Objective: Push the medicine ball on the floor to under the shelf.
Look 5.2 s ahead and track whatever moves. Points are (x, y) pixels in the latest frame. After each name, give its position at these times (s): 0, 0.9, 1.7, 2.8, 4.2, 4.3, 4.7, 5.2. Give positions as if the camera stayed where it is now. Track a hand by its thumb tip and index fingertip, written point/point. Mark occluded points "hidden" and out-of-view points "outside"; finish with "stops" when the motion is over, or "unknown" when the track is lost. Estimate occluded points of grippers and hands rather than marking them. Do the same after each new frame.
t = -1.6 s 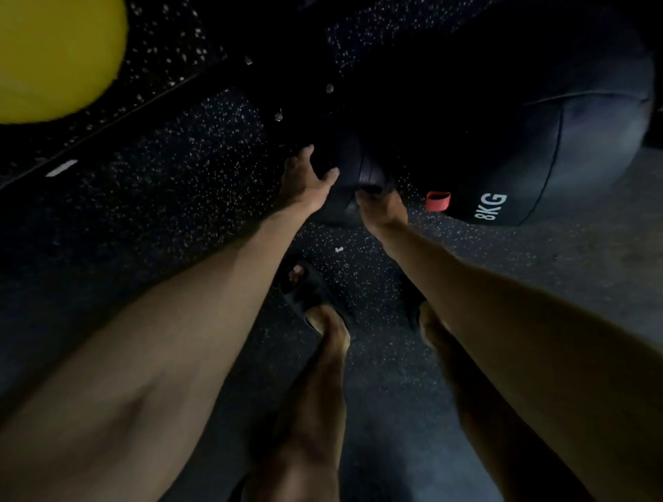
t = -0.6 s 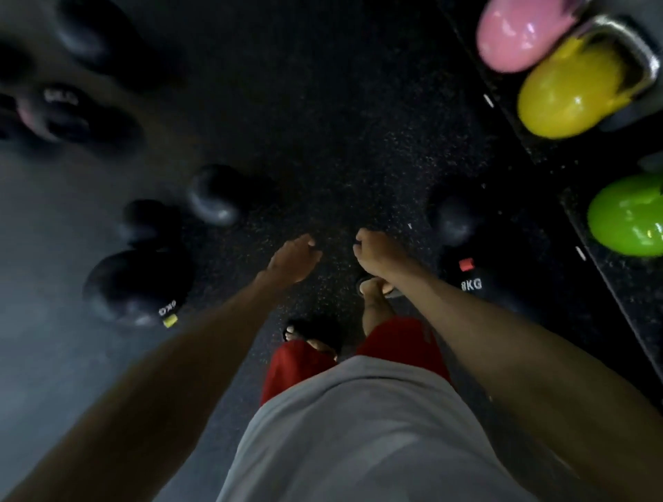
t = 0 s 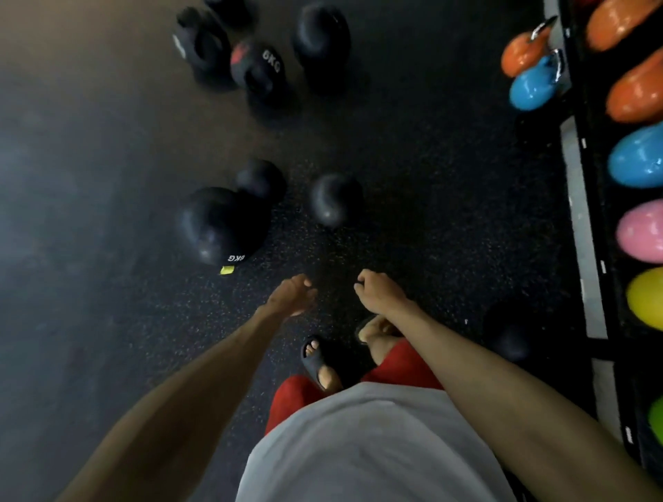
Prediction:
black 2KG medicine ball: (336, 200) (336, 200) (336, 200) (382, 212) (458, 253) (466, 253) (483, 264) (506, 275)
left hand: (311, 292)/(305, 289) (327, 156)/(324, 156) (325, 163)/(329, 164) (382, 204)/(405, 198) (461, 239)/(481, 235) (461, 239)/(485, 235) (490, 255)/(510, 250) (530, 270)/(537, 260)
right hand: (355, 282)/(360, 281) (357, 175)/(359, 183) (322, 179)/(329, 190) (383, 210)/(397, 225) (461, 245)/(472, 269) (476, 251)/(482, 273) (502, 271)/(502, 286) (517, 275)/(521, 298)

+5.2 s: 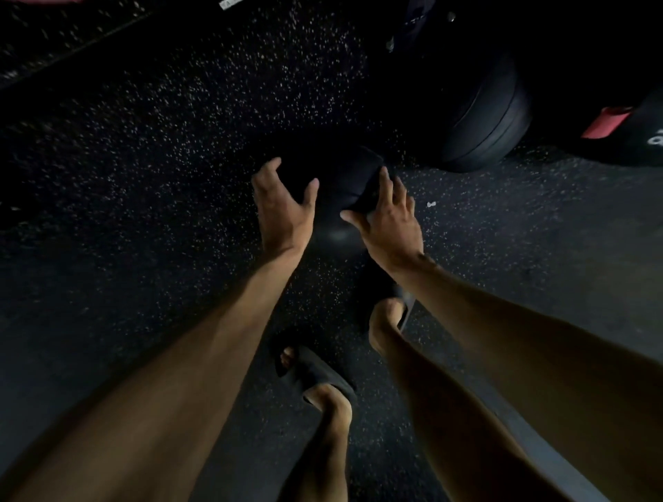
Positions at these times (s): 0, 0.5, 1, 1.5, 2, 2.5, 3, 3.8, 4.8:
black 2KG medicine ball: (334, 197) (354, 153) (337, 167) (337, 167) (337, 167) hidden hidden hidden hidden
left hand: (319, 181)/(281, 163) (344, 134)/(315, 100) (341, 173)/(331, 135) outside/(457, 485) unknown
right hand: (344, 204)/(388, 165) (371, 171)/(398, 124) (401, 176)/(413, 153) outside unknown

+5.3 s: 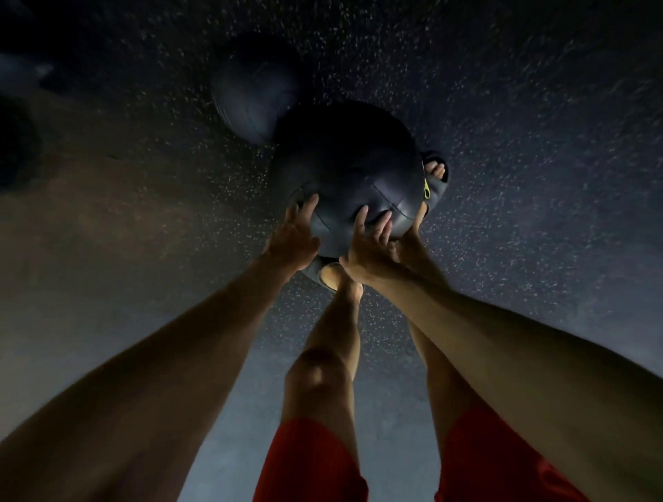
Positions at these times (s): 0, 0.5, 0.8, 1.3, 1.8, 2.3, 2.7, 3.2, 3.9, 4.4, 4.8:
large black 6KG medicine ball with yellow tabs: (348, 178) (377, 135) (389, 94) (399, 24) outside outside outside outside outside outside outside
left hand: (314, 236)/(313, 193) (353, 191)/(355, 122) (394, 112)/(384, 28) outside outside outside outside outside outside outside outside
right hand: (342, 252)/(369, 207) (403, 143)/(443, 90) (443, 56)/(469, 37) (425, 10)/outside outside outside outside outside outside outside outside

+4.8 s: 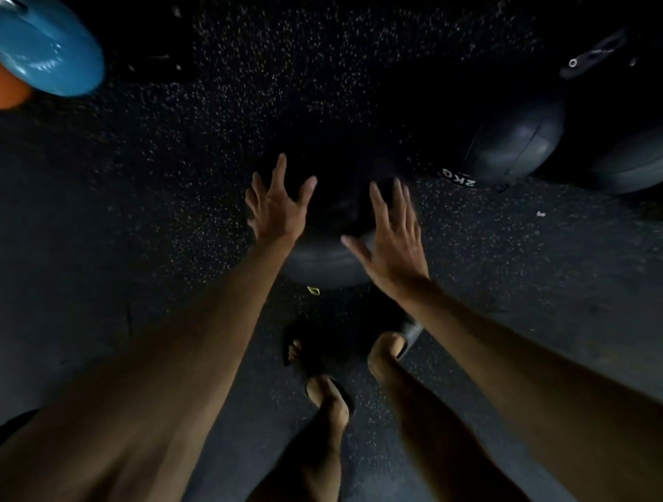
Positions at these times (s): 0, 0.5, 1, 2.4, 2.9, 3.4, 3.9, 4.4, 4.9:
large black 6KG medicine ball with yellow tabs: (334, 207) (343, 159) (352, 139) (344, 157) stops
left hand: (311, 178)/(279, 156) (312, 125)/(269, 119) (336, 69)/(301, 54) outside/(222, 500) outside outside outside outside outside
right hand: (345, 235)/(380, 186) (363, 156)/(410, 114) (384, 108)/(430, 102) outside/(299, 426) outside outside outside outside outside

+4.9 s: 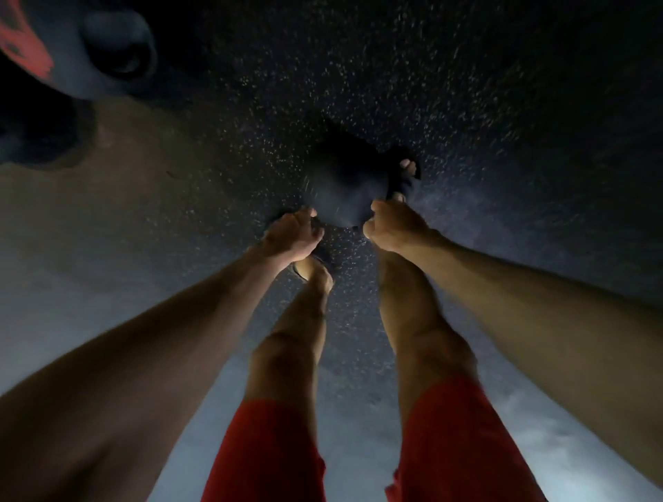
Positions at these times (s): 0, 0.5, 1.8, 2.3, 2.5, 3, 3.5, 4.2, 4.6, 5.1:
small black rubber medicine ball: (345, 186) (349, 174) (404, 74) (428, 15) outside outside outside outside outside outside
left hand: (319, 226)/(309, 210) (323, 212)/(320, 168) (427, 77)/(406, 24) outside outside outside outside outside outside outside
right hand: (369, 220)/(378, 209) (344, 190)/(390, 157) (422, 74)/(461, 38) (455, 5)/outside outside outside outside outside outside outside

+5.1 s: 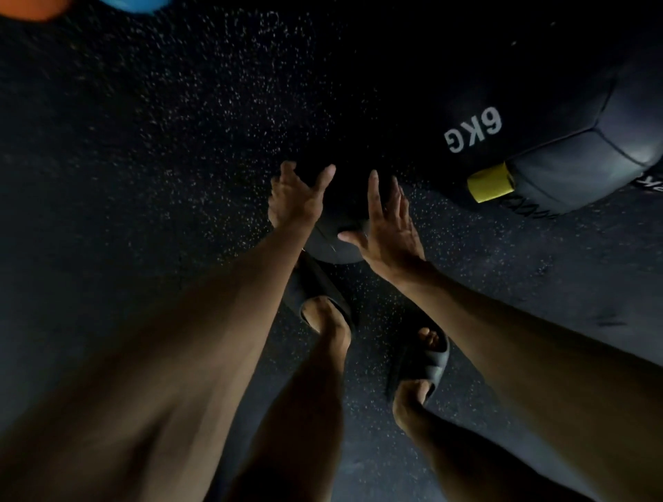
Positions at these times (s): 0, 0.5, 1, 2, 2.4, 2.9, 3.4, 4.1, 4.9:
small black rubber medicine ball: (338, 209) (332, 161) (338, 134) (333, 121) (333, 121) (333, 121) (333, 121) (333, 121) hidden
black stitched medicine ball: (85, 476) (85, 476) (85, 476) (85, 476) (85, 476) (85, 476) (85, 476) (85, 476) (67, 462)
left hand: (330, 167)/(293, 165) (320, 160)/(282, 133) (330, 81)/(295, 68) (293, 58)/(284, 70) outside/(26, 346) outside outside outside outside
right hand: (339, 234)/(380, 175) (336, 106)/(375, 99) (357, 105)/(400, 136) (357, 84)/(367, 89) (153, 468)/(243, 355) unknown

